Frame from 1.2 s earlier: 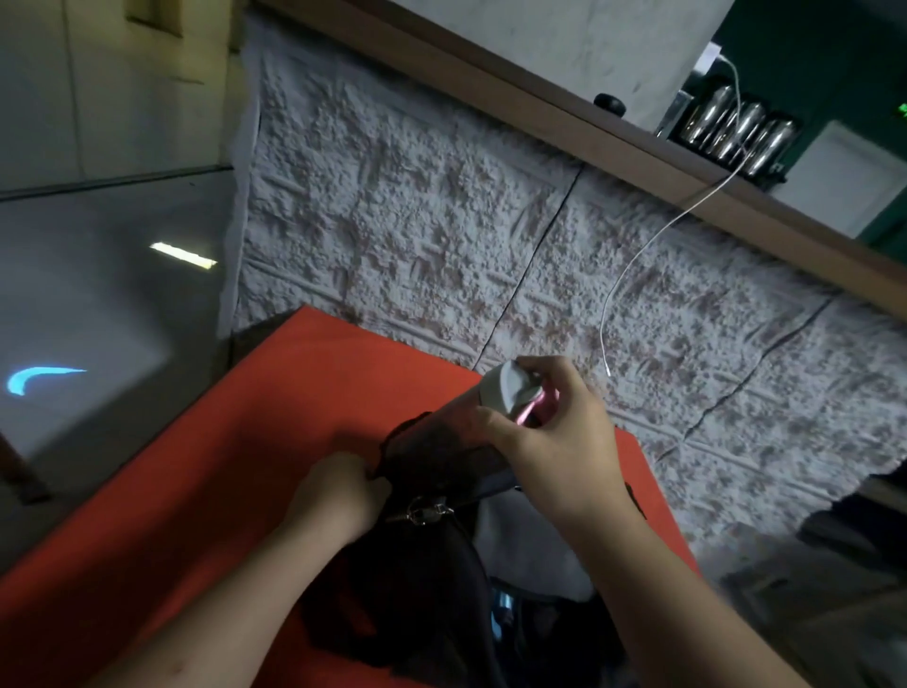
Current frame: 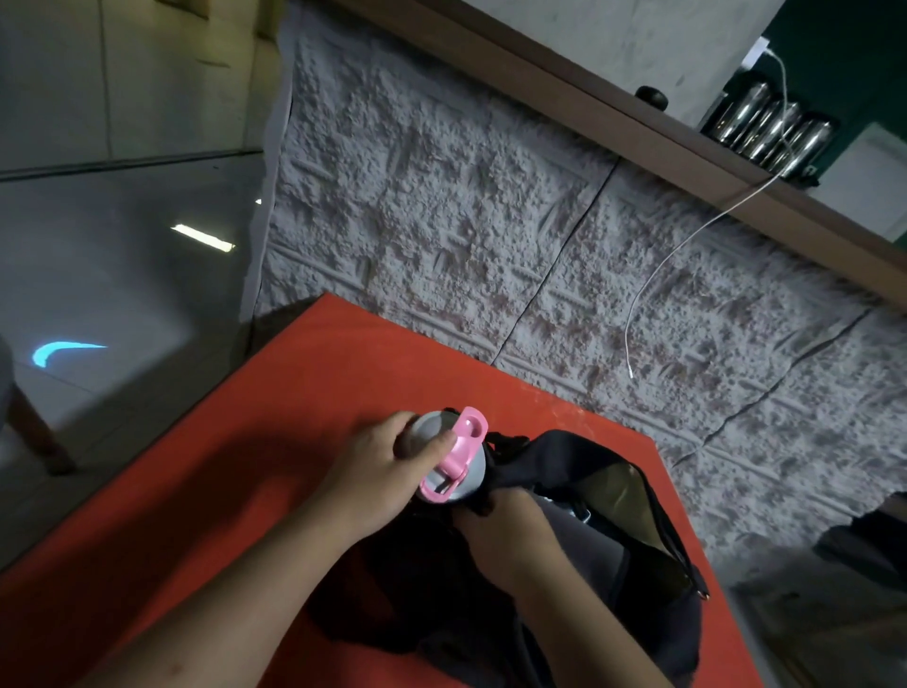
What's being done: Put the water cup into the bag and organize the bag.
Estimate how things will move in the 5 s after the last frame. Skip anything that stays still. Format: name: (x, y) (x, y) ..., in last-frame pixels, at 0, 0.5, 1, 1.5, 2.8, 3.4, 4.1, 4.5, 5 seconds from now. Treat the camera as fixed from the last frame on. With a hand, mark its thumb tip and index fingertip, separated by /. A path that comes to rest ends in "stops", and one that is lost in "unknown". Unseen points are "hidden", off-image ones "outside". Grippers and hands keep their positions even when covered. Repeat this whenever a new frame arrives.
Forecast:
water bottle with grey and pink lid: (446, 458) (439, 432) (448, 455) (460, 451) (435, 449) stops
black zippered duffel bag: (524, 567) (517, 556) (522, 575) (536, 569) (522, 578) (548, 591) (547, 578) (544, 577) (544, 590)
left hand: (452, 434)/(440, 435) (456, 421)/(428, 409) (448, 436)/(448, 411) (463, 515)/(466, 490) (480, 504)/(488, 489) (518, 518)/(539, 484) (496, 492)/(501, 494) (493, 497)/(502, 499) (519, 518)/(527, 497)
right hand: (454, 504)/(475, 536) (480, 441)/(490, 462) (490, 503)/(507, 462) (499, 487)/(492, 493) (520, 479)/(521, 485) (587, 512)/(590, 518) (716, 554)/(704, 548) (754, 580)/(739, 570) (704, 566)/(700, 556)

